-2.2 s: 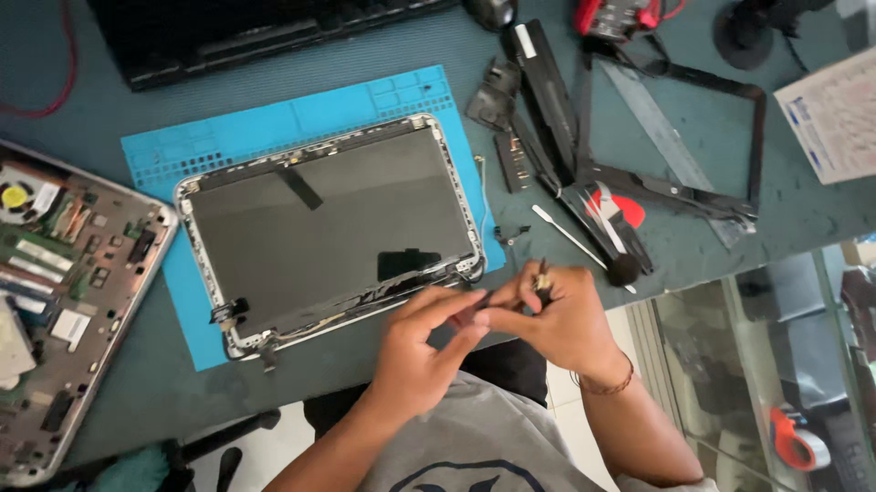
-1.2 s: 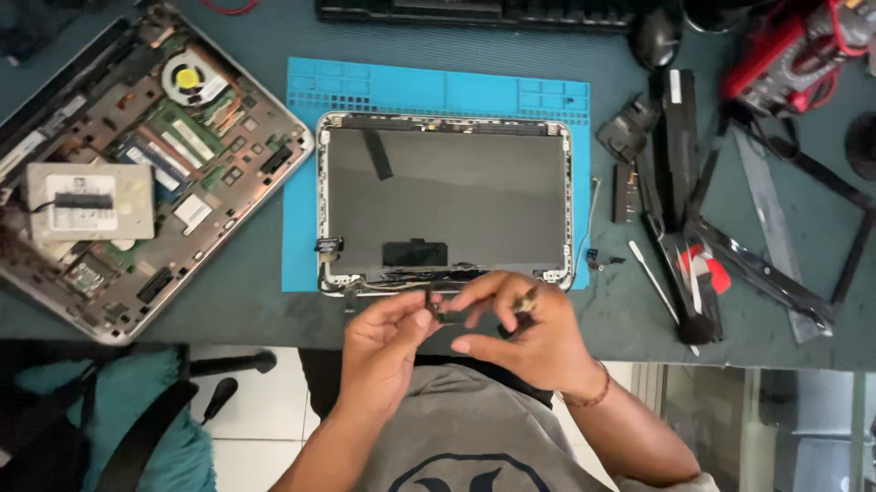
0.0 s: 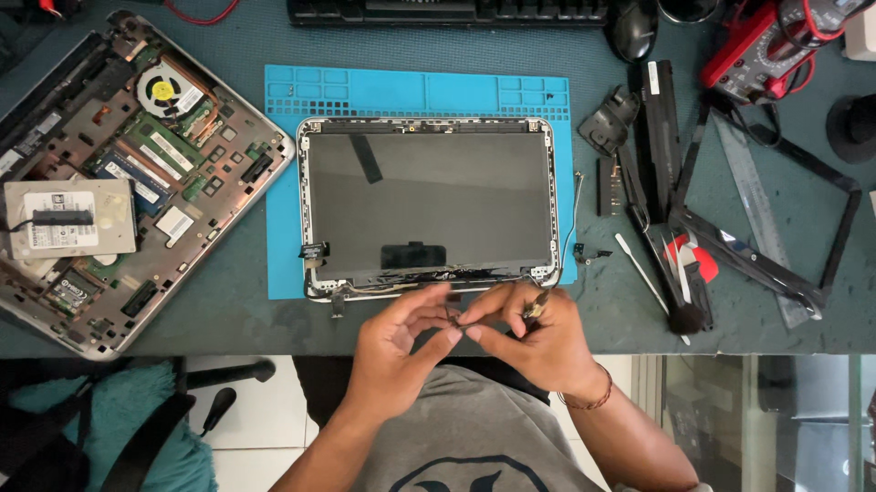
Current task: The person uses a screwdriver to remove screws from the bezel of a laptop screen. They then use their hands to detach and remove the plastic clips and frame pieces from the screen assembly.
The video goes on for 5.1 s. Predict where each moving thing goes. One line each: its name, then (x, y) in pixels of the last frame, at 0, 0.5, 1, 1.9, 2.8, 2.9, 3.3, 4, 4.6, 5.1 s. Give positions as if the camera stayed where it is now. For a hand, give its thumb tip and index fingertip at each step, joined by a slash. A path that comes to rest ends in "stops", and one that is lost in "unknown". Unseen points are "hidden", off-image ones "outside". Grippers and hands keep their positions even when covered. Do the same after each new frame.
black and brass screwdriver: (535, 307) (680, 261) (714, 277) (697, 278) (524, 292) stops
small black hinge cover piece: (454, 314) (486, 310) (509, 302) (507, 296) (466, 298) (447, 297) (436, 303) (434, 296) (430, 292) (435, 322)
small black hinge cover piece: (587, 254) (587, 254) (591, 256) (581, 279) (575, 280) (577, 275) (575, 271) (558, 263) (555, 260) (564, 262)
left hand: (456, 334)/(448, 286) (485, 332)/(490, 320) (507, 322)/(512, 311) (504, 314)/(507, 307) (467, 317)/(475, 310) (448, 317)/(456, 310) (428, 322)/(436, 311) (428, 314)/(432, 309) (422, 310)/(425, 303) (432, 326)/(432, 319)
right hand: (471, 330)/(520, 334) (610, 265)/(627, 259) (599, 278)/(630, 313) (591, 300)/(620, 321) (581, 296)/(586, 285) (587, 286)/(591, 279) (586, 281)/(591, 287) (563, 271)/(570, 268) (562, 265)/(567, 263) (590, 263)/(590, 246)

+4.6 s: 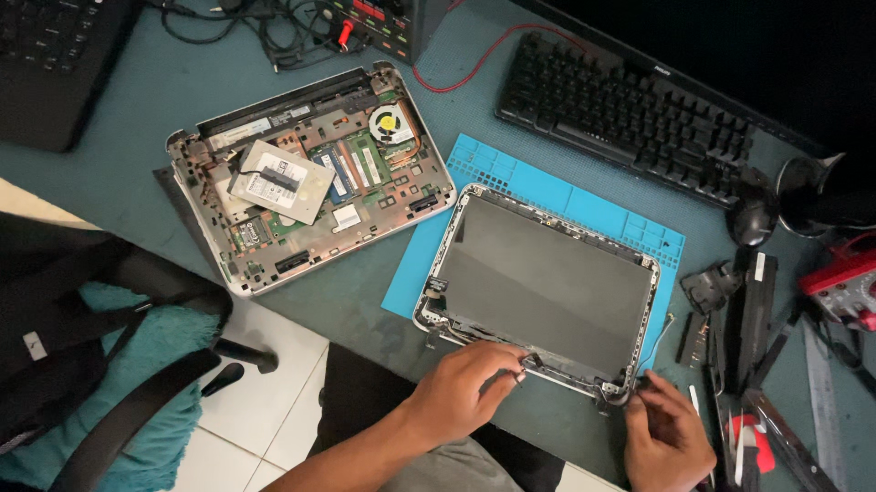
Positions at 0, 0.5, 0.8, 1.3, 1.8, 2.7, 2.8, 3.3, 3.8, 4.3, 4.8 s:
small black hinge cover piece: (528, 362) (526, 391) (471, 374) (433, 342) (429, 339) (432, 337) (432, 336) (425, 331) (431, 327) (427, 319) (434, 321)
small black hinge cover piece: (641, 384) (653, 390) (652, 410) (615, 410) (641, 423) (655, 419) (652, 418) (643, 421) stops
black display cable with labelled connector: (437, 286) (437, 286) (437, 286) (437, 286) (437, 286) (437, 286) (437, 286) (437, 286) (437, 286) (458, 284) (463, 289)
left hand: (515, 375)/(520, 371) (521, 393)/(525, 387) (463, 379)/(469, 372) (421, 361)/(425, 356) (416, 353)/(419, 349) (420, 349)/(424, 346) (419, 350)/(424, 347) (413, 338)/(416, 336) (425, 333)/(424, 333) (417, 322)/(420, 325) (425, 326)/(423, 331)
right hand: (635, 392)/(642, 392) (668, 402)/(670, 387) (654, 431)/(653, 419) (617, 427)/(619, 419) (650, 435)/(651, 423) (643, 419)/(667, 403) (641, 417)/(661, 405) (642, 419)/(667, 406) (478, 359)/(480, 348) (447, 322)/(444, 319) (454, 327)/(451, 321)

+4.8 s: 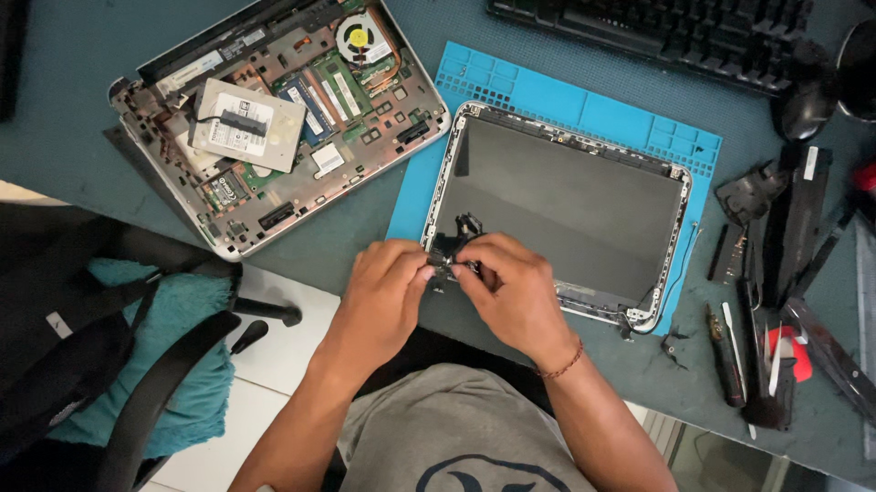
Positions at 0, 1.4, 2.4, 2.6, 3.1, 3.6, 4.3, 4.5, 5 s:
small black hinge cover piece: (438, 264) (437, 271) (438, 268) (438, 269) (439, 266) (435, 267) (436, 268) (437, 267) (434, 285)
left hand: (429, 270)/(428, 275) (430, 278)/(432, 276) (429, 271)/(429, 268) (430, 271)/(428, 268) (428, 269)/(428, 267) (423, 271)/(427, 272) (431, 271)/(430, 273) (430, 273)/(430, 273) (423, 291)/(427, 293)

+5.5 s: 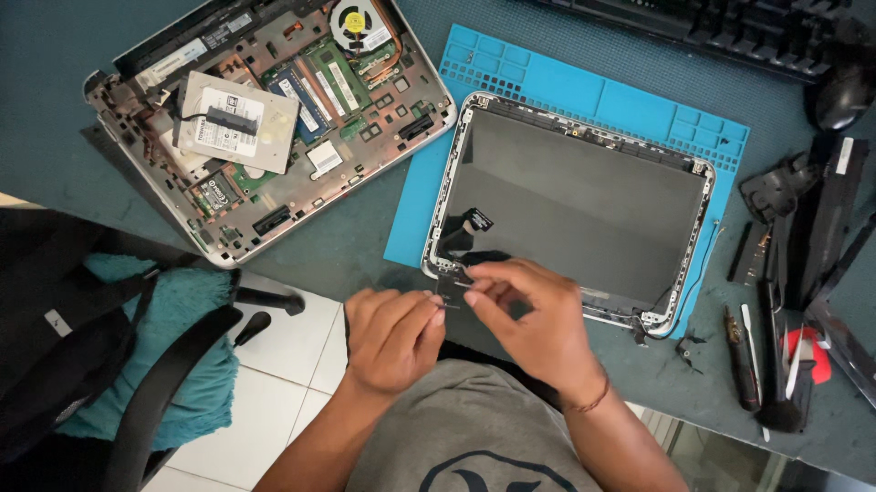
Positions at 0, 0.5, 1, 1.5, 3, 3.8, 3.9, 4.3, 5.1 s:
small black hinge cover piece: (446, 294) (445, 291) (443, 288) (452, 281) (442, 273) stops
left hand: (443, 305)/(441, 308) (441, 311)/(438, 301) (432, 297)/(430, 289) (440, 281)/(437, 277) (441, 286)/(433, 274) (435, 280)/(439, 275) (431, 277)/(438, 272) (431, 273)/(438, 266) (432, 280)/(441, 275)
right hand: (473, 294)/(469, 273) (454, 329)/(465, 318) (454, 313)/(460, 301) (469, 322)/(470, 299) (458, 265)/(455, 264) (464, 270)/(462, 281) (464, 266)/(462, 277) (467, 259)/(467, 274) (468, 268)/(465, 281)

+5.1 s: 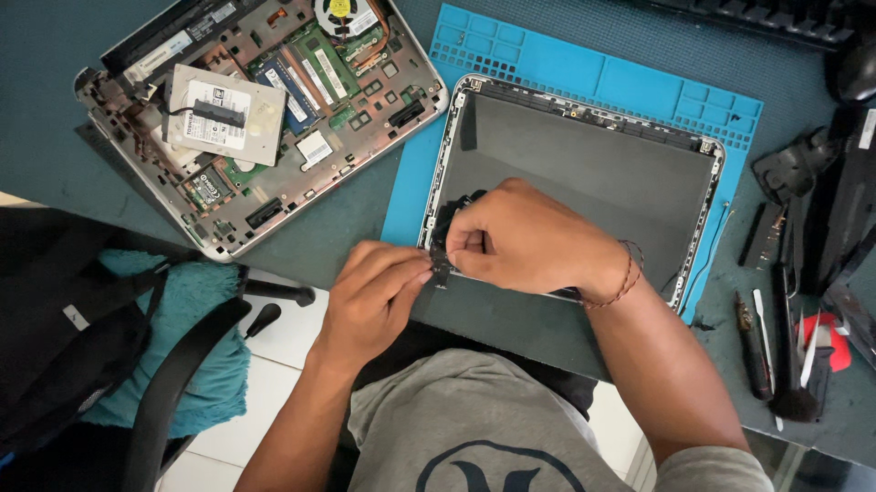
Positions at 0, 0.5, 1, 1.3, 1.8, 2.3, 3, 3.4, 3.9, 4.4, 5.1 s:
small black hinge cover piece: (438, 264) (438, 265) (438, 277) (455, 308) (454, 303) (453, 304) (453, 307) (453, 305) (434, 295) (438, 289) (437, 269)
left hand: (425, 268)/(434, 264) (434, 281)/(434, 267) (438, 296)/(436, 283) (464, 334)/(440, 323) (464, 334)/(432, 337) (465, 334)/(432, 327) (468, 335)/(431, 332) (470, 334)/(433, 332) (441, 316)/(444, 313) (449, 294)/(440, 299) (446, 286)/(438, 276)
right hand: (462, 256)/(459, 270) (460, 249)/(464, 268) (460, 254)/(462, 274) (449, 277)/(444, 290) (464, 278)/(442, 282) (465, 279)/(437, 281) (466, 282)/(434, 282) (468, 279)/(435, 279) (475, 272)/(451, 255) (442, 299)/(439, 287) (462, 295)/(460, 286)

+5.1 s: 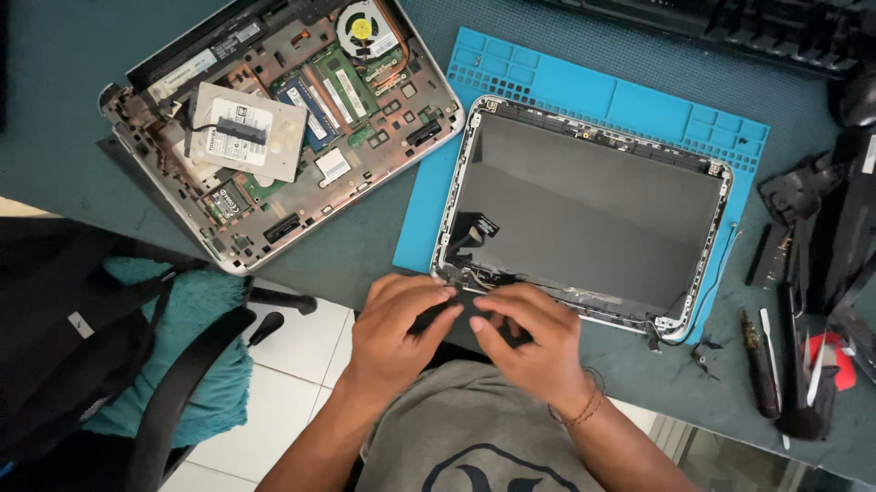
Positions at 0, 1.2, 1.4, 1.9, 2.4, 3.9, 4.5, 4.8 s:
left hand: (460, 303)/(453, 293) (438, 304)/(445, 284) (435, 286)/(440, 270) (438, 281)/(442, 261) (441, 274)/(443, 268) (432, 271)/(443, 265) stops
right hand: (475, 312)/(474, 303) (457, 306)/(461, 294) (458, 304)/(461, 291) stops

